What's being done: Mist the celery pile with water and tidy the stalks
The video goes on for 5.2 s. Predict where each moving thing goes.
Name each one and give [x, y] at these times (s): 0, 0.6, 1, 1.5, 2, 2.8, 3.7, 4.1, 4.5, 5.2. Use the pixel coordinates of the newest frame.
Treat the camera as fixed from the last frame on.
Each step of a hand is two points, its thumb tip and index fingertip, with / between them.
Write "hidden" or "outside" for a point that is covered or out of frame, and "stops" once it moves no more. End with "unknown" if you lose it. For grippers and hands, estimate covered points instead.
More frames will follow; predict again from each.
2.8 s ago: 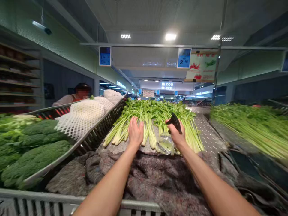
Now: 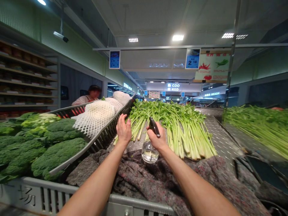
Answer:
clear spray bottle with black trigger: [151, 146] [156, 139] [159, 138] [173, 141] [178, 138] [181, 138] [201, 140] [202, 137] [197, 142] [198, 141]
left hand: [128, 120]/[127, 115] [129, 120]/[128, 115] [131, 121]/[129, 116] [132, 122]/[130, 117] [150, 118]/[147, 113] [149, 122]/[147, 117] [151, 123]/[148, 117] stops
right hand: [150, 130]/[149, 127] [157, 123]/[156, 121] [160, 121]/[160, 119] [173, 127]/[172, 123] [180, 123]/[180, 121] [185, 122]/[185, 120] [204, 125]/[205, 125] [209, 126]/[210, 122] [202, 126]/[202, 124] [202, 127]/[203, 122]

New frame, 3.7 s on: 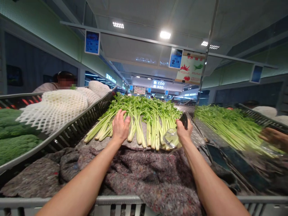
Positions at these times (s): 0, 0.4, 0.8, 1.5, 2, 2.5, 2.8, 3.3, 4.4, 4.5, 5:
clear spray bottle with black trigger: [174, 134] [175, 131] [171, 135] [171, 134] [166, 135] [164, 136] [162, 138] [156, 132] [157, 133] [158, 132] [160, 131]
right hand: [178, 120]/[179, 120] [181, 121]/[183, 117] [176, 121]/[176, 120] [176, 121]/[177, 118] [170, 122]/[170, 119] [168, 123]/[167, 120] [165, 124]/[164, 121] [159, 117]/[159, 115] [161, 118]/[161, 117] [162, 118]/[164, 116] [165, 117]/[167, 116]

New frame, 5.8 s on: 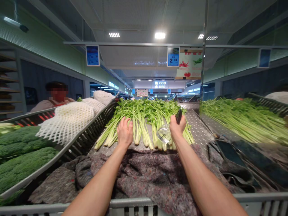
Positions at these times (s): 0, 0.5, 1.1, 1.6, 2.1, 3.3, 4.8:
clear spray bottle with black trigger: [167, 131] [165, 131] [157, 136] [165, 132] [162, 134] [160, 136] [135, 136]
right hand: [173, 116]/[174, 117] [169, 116]/[170, 117] [158, 121]/[158, 118] [170, 116]/[171, 117] [165, 118]/[166, 118] [160, 120]/[160, 119] [159, 121]/[163, 117]

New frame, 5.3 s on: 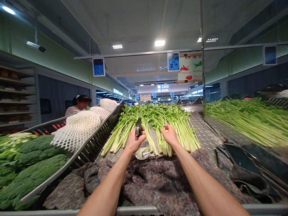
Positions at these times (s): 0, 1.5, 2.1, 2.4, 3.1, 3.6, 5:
clear spray bottle with black trigger: [141, 145] [121, 149] [138, 147] [146, 148] [163, 148] [178, 155] [175, 151]
left hand: [146, 134]/[144, 129] [126, 136]/[125, 132] [143, 134]/[142, 128] [151, 135]/[150, 130] [167, 135]/[165, 129] [185, 140]/[183, 131] [182, 137]/[179, 130]
right hand: [162, 129]/[163, 126] [186, 133]/[190, 126] [193, 139]/[197, 132] [189, 134]/[192, 127] [198, 140]/[200, 132] [201, 141]/[203, 133] [202, 140]/[204, 133]

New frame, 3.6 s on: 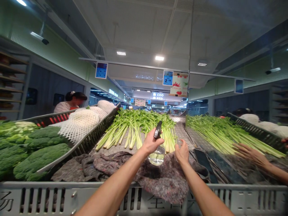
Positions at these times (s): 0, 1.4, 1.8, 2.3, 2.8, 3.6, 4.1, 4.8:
clear spray bottle with black trigger: [157, 149] [156, 147] [148, 145] [139, 147] [133, 146] [112, 144] [114, 143] [125, 143]
left hand: [163, 140]/[163, 134] [161, 138]/[161, 133] [154, 136]/[153, 132] [144, 137]/[144, 133] [138, 136]/[138, 132] [118, 132]/[118, 128] [120, 132]/[120, 127] [130, 132]/[130, 129]
right hand: [177, 144]/[180, 139] [177, 144]/[180, 139] [175, 143]/[178, 138] [161, 138]/[164, 132] [160, 142]/[162, 137] [161, 143]/[163, 138] [161, 143]/[163, 138] [161, 141]/[163, 135]

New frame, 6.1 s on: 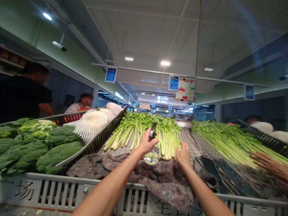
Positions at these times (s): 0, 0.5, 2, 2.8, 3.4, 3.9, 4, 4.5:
clear spray bottle with black trigger: [151, 149] [158, 151] [154, 151] [134, 145] [133, 145] [148, 145] [150, 145] [156, 148]
left hand: [157, 139]/[157, 135] [163, 140]/[163, 134] [159, 140]/[160, 134] [140, 135]/[141, 130] [139, 135]/[139, 130] [150, 135]/[148, 132] [151, 134]/[149, 132] [158, 138]/[156, 131]
right hand: [178, 147]/[179, 142] [182, 147]/[183, 143] [182, 150]/[183, 145] [182, 151]/[183, 145] [179, 148]/[180, 143] [151, 139]/[150, 131] [150, 141]/[149, 132] [155, 139]/[156, 133]

